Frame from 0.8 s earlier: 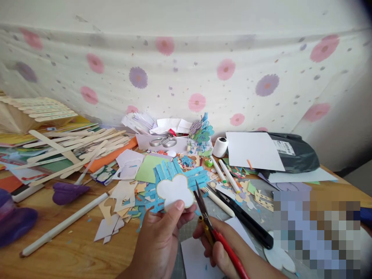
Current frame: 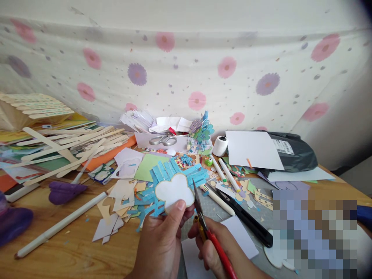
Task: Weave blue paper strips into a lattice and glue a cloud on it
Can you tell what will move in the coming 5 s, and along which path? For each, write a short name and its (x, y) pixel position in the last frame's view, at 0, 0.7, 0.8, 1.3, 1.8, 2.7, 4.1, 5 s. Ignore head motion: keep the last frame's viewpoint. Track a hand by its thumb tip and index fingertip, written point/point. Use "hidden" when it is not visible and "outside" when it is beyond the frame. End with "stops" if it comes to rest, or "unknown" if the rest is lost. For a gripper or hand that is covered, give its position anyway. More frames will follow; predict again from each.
white paper cloud on blue woven lattice: (173, 189) (173, 189) (173, 189) (174, 189) (176, 190) (184, 196) stops
red-handled scissors: (208, 232) (211, 231) (212, 231) (214, 232) (219, 231) (220, 234) (218, 230) (232, 224)
left hand: (187, 199)/(183, 195) (181, 196)/(176, 181) (181, 196)/(175, 181) (181, 198)/(173, 179) (184, 199)/(175, 179) (192, 205)/(192, 194) (191, 203)/(186, 190) (190, 206)/(188, 198)
right hand: (204, 249)/(191, 245) (205, 251)/(203, 250) (208, 251)/(206, 252) (215, 250)/(213, 256) (215, 245)/(221, 255) (222, 259)/(202, 233) (214, 243)/(213, 251) (225, 242)/(238, 245)

